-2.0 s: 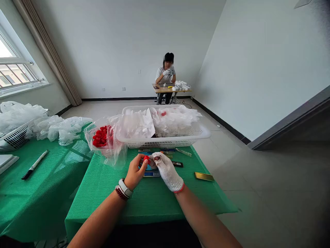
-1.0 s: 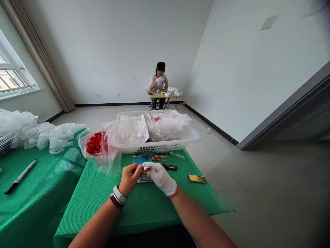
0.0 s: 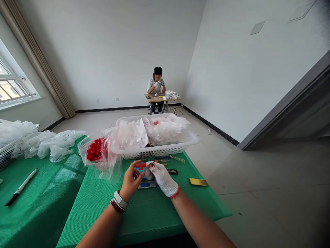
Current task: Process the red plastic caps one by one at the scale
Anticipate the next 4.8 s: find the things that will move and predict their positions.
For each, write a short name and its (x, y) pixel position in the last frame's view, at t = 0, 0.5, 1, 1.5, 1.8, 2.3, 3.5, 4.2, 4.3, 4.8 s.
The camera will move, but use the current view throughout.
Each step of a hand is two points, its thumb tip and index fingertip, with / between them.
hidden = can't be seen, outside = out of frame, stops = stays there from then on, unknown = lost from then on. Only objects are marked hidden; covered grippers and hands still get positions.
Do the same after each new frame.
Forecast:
red plastic cap: (142, 166) (143, 167) (147, 170) (140, 168) (143, 170) (139, 167) (144, 170) stops
small metal trimming knife: (149, 165) (149, 166) (153, 165) (146, 173) (149, 169) (147, 173) (150, 172) (148, 174) (148, 174) (149, 172)
left hand: (143, 171)/(141, 162) (143, 171)/(143, 167) (144, 172)/(148, 167) (143, 168)/(142, 174) (144, 173)/(145, 170) (143, 169)/(143, 172) (146, 172)/(145, 174) (144, 169)/(142, 177) (143, 169)/(142, 178) (144, 171)/(147, 170)
right hand: (149, 163)/(149, 170) (148, 164)/(150, 174) (152, 161)/(149, 170) (145, 173)/(146, 177) (147, 168)/(147, 172) (144, 172)/(145, 175) (147, 169)/(148, 173) (144, 175)/(146, 174) (144, 174)/(147, 175) (146, 172)/(147, 173)

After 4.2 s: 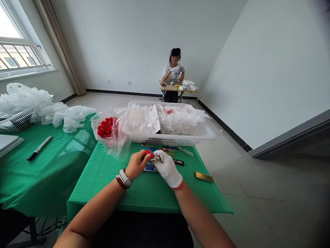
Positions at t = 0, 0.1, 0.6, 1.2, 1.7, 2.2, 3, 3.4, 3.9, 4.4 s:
red plastic cap: (149, 154) (149, 154) (150, 153) (147, 153) (137, 139) (146, 119) (142, 107) (138, 88) (136, 93) (139, 135)
small metal trimming knife: (154, 158) (154, 159) (155, 157) (152, 162) (171, 140) (170, 123) (168, 97) (161, 90) (165, 93) (189, 136)
thin white plastic bag: hidden hidden hidden hidden hidden hidden (156, 102) (151, 85) (153, 96) (159, 145)
left hand: (150, 154)/(148, 161) (150, 153)/(148, 161) (151, 155)/(153, 155) (150, 153)/(148, 159) (141, 140)/(140, 140) (149, 120)/(145, 123) (145, 107)/(143, 110) (138, 86)/(141, 88) (138, 94)/(138, 97) (139, 141)/(144, 139)
right hand: (151, 159)/(152, 159) (151, 158)/(153, 160) (152, 157)/(153, 158) (150, 161)/(150, 162) (172, 142)/(170, 138) unknown

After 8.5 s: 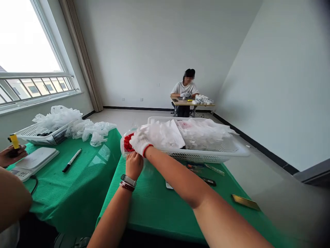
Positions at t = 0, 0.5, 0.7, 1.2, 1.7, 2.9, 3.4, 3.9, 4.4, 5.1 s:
red plastic cap: hidden hidden (144, 152) (160, 161) (179, 171) (179, 171) (179, 171) (180, 173) (180, 174) (177, 168)
black lighter: (209, 182) (209, 182) (209, 182) (209, 182) (209, 182) (209, 182) (209, 182) (204, 178) (201, 174) (197, 169)
small metal trimming knife: hidden hidden hidden hidden (195, 162) (188, 159) (200, 164) hidden hidden hidden
left hand: (141, 157)/(143, 157) (141, 160)/(143, 158) (141, 158)/(143, 158) (163, 157)/(164, 155) (168, 165)/(169, 164) (169, 165)/(172, 164) (168, 164)/(171, 163) (177, 172)/(180, 167) (178, 172)/(180, 172) (176, 169)/(178, 166)
right hand: (134, 145)/(136, 145) (132, 145)/(132, 143) (148, 157)/(144, 152) (175, 175)/(169, 169) (196, 162)/(191, 155) (190, 170)/(183, 161) (207, 165)/(203, 160) (202, 178)/(205, 178) (200, 176)/(203, 178) (196, 171)/(190, 165)

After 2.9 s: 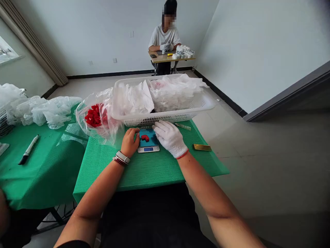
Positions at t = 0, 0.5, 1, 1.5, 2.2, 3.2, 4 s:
black lighter: (172, 141) (172, 141) (171, 139) (168, 137) (163, 133) (166, 139) (161, 136)
small metal trimming knife: (156, 126) (167, 128) hidden hidden hidden hidden hidden
left hand: (138, 135)/(140, 133) (137, 134)/(140, 133) (146, 140)/(149, 134) (146, 140)/(149, 139) (144, 138)/(146, 134) (150, 143)/(146, 141) (148, 141)/(145, 138)
right hand: (158, 136)/(152, 129) (173, 127)/(170, 124) (168, 140)/(171, 139) (168, 138)/(171, 139) (161, 135)/(158, 131) (169, 128)/(163, 142) (161, 126)/(157, 136)

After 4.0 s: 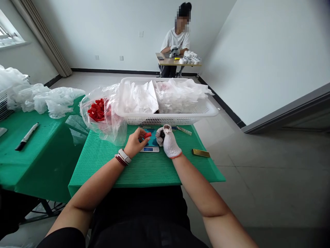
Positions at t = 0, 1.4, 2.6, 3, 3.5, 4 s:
right hand: (164, 125)/(159, 135) (159, 132)/(151, 135) (161, 131)/(153, 131) stops

